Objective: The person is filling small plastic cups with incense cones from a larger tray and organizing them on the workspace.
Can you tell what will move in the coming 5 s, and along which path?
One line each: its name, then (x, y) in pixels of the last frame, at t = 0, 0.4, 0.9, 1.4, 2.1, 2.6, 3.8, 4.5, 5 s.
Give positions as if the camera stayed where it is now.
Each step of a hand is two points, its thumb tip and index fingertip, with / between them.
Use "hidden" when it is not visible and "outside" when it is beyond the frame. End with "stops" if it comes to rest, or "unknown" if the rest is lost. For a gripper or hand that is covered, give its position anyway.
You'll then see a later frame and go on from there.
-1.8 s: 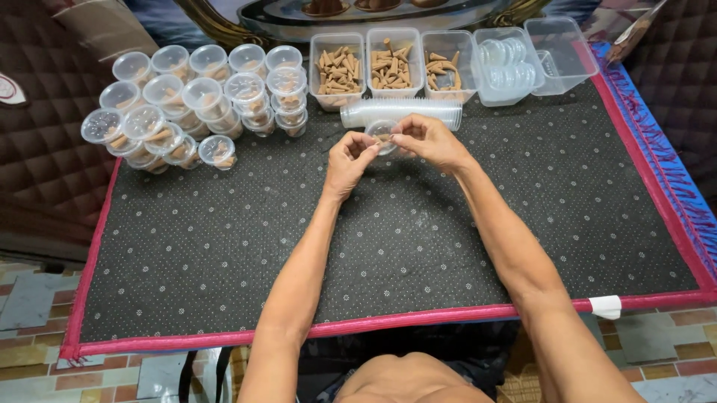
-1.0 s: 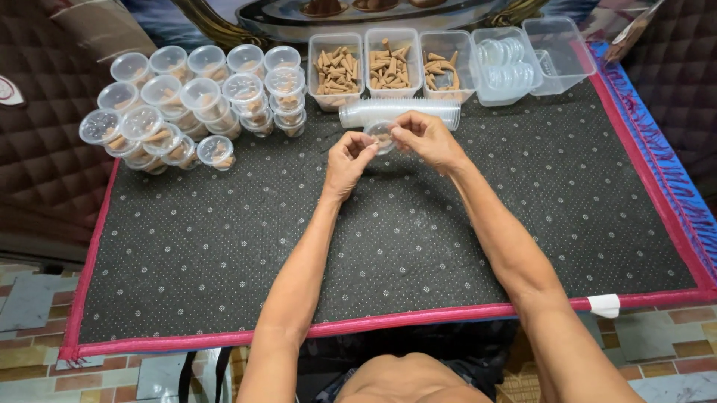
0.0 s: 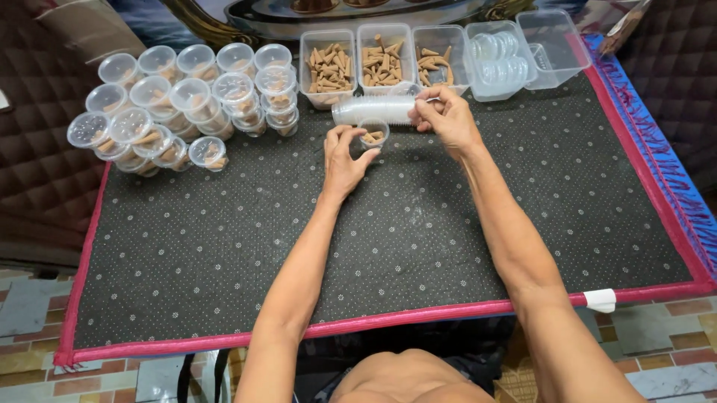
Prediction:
small clear plastic cup with incense cones: (373, 135) (365, 130) (341, 123) (339, 123) (369, 129) (367, 130) (374, 145) (388, 133) (391, 130)
round clear plastic lid: (412, 98) (403, 109) (398, 112) (398, 114) (374, 126) (368, 127) (374, 143) (388, 130) (391, 128)
left hand: (377, 151)/(364, 131) (377, 143)/(353, 118) (360, 133)/(324, 106) (356, 132)/(321, 107) (379, 142)/(355, 109) (370, 135)/(358, 107) (369, 130)/(368, 129) (379, 137)/(373, 131) (386, 143)/(379, 140)
right hand: (417, 103)/(418, 97) (417, 102)/(414, 91) (414, 106)/(412, 93) (412, 110)/(409, 97) (390, 131)/(389, 122) (379, 135)/(386, 129) (377, 128)/(373, 120) (393, 115)/(390, 108) (398, 110)/(394, 107)

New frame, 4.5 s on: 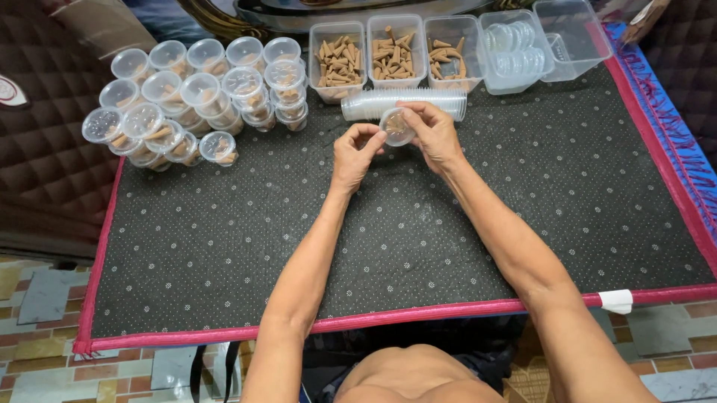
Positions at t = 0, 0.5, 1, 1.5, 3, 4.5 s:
small clear plastic cup with incense cones: (397, 128) (399, 125) (391, 134) (387, 139) (381, 127) (376, 123)
round clear plastic lid: (397, 125) (399, 123) (391, 131) (387, 137) (381, 125) (376, 121)
left hand: (387, 132)/(381, 126) (394, 138)/(387, 135) (384, 128)/(381, 115) (380, 129)/(380, 124) (373, 124)/(365, 118) (375, 124)/(360, 105)
right hand: (401, 110)/(398, 102) (407, 105)/(403, 101) (394, 113)/(392, 106) (387, 122)/(387, 119) (394, 113)/(395, 105) (388, 118)/(393, 105)

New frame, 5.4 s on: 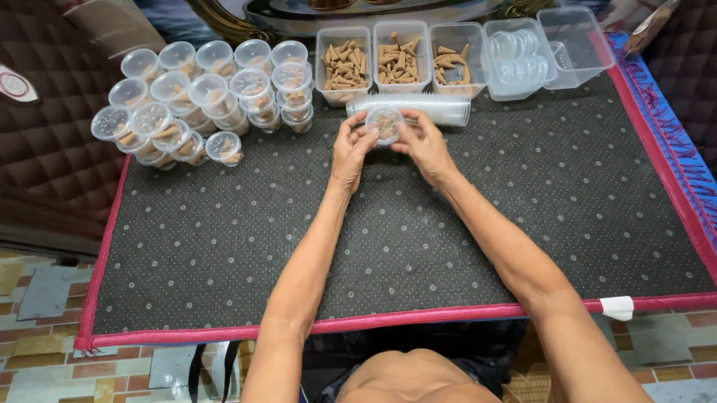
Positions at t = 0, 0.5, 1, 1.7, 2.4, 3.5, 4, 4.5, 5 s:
small clear plastic cup with incense cones: (384, 127) (380, 127) (382, 128) (383, 128) (382, 128) (381, 131) (378, 138) (378, 140) (360, 141)
round clear plastic lid: (384, 124) (380, 125) (382, 126) (383, 126) (382, 125) (381, 128) (378, 135) (378, 137) (360, 138)
left hand: (380, 129)/(365, 111) (379, 129)/(363, 111) (377, 127)/(361, 110) (378, 128)/(361, 110) (376, 127)/(358, 111) (379, 150)/(369, 124) (379, 158)/(370, 137) (378, 159)/(369, 141) (361, 159)/(352, 143)
right hand: (396, 121)/(398, 108) (389, 129)/(393, 115) (384, 138)/(395, 117) (395, 121)/(395, 110) (386, 139)/(397, 118) (380, 146)/(389, 125) (377, 156)/(382, 133) (378, 159)/(383, 138) (359, 161)/(364, 141)

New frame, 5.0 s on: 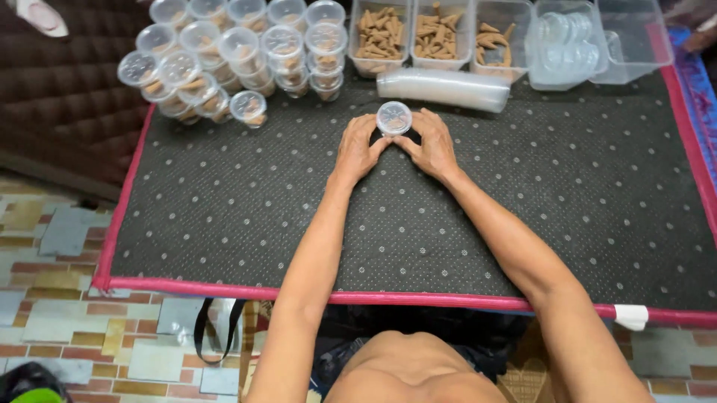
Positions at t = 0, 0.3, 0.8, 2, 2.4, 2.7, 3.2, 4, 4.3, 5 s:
small clear plastic cup with incense cones: (393, 121) (326, 128) (247, 100) stops
round clear plastic lid: (393, 118) (326, 124) (245, 96) stops
left hand: (392, 140)/(385, 123) (328, 146)/(319, 130) (256, 120)/(244, 122) (247, 131)/(236, 128) (343, 110)/(337, 103) (410, 121)/(407, 109) (414, 131)/(412, 122) (413, 132)/(412, 125) (411, 126)/(411, 113) (399, 103)/(394, 77)
right hand: (390, 142)/(397, 121) (332, 147)/(336, 127) (256, 117)/(255, 92) (289, 135)/(288, 111) (373, 131)/(375, 111) (422, 130)/(425, 112) (429, 132)/(432, 119) (430, 133)/(433, 120) (428, 132)/(430, 116) (408, 116)/(412, 83)

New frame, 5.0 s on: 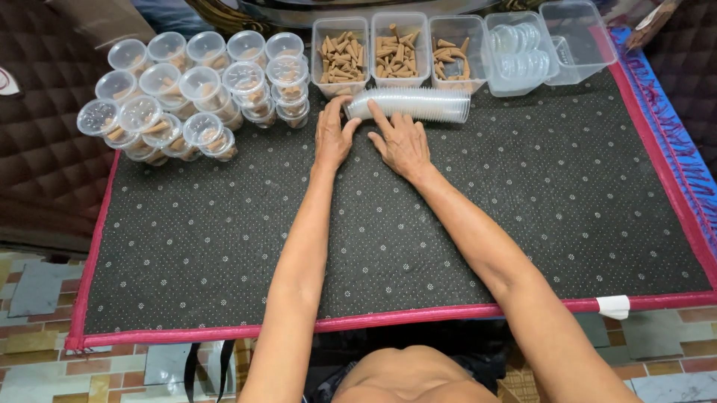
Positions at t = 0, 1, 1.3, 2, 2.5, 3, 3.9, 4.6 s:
small clear plastic cup: (351, 109) (368, 130) (379, 130) stops
brown incense cone: hidden hidden hidden hidden hidden hidden (433, 61) (381, 136)
left hand: (360, 121)/(351, 97) (365, 145)/(358, 117) (373, 149)/(366, 118) (382, 155)/(366, 120) (380, 155)/(367, 123) stops
right hand: (370, 133)/(368, 102) (375, 142)/(380, 111) (387, 144)/(393, 112) (386, 147)/(392, 115) (415, 112)/(413, 94) (435, 73)/(435, 58) (435, 64)/(433, 57) (393, 148)/(394, 119)

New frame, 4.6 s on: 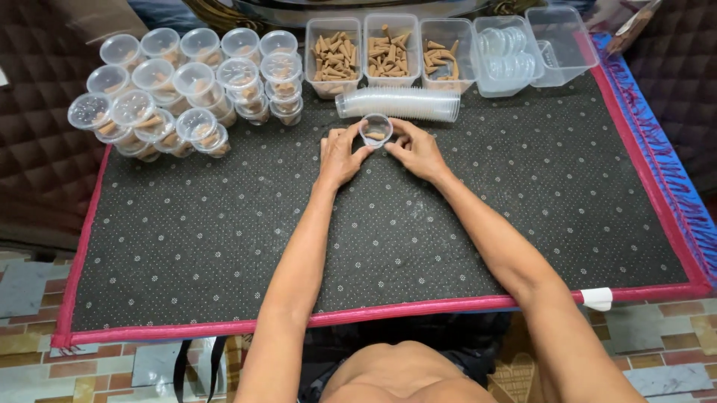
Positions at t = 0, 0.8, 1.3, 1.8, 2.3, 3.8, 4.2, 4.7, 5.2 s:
right hand: (387, 147)/(387, 118) (381, 145)/(384, 129) (381, 145)/(383, 129) (432, 60)/(434, 53) (432, 82)/(430, 67) (387, 153)/(388, 119) (378, 150)/(381, 130) (381, 148)/(381, 133) (398, 121)/(394, 112)

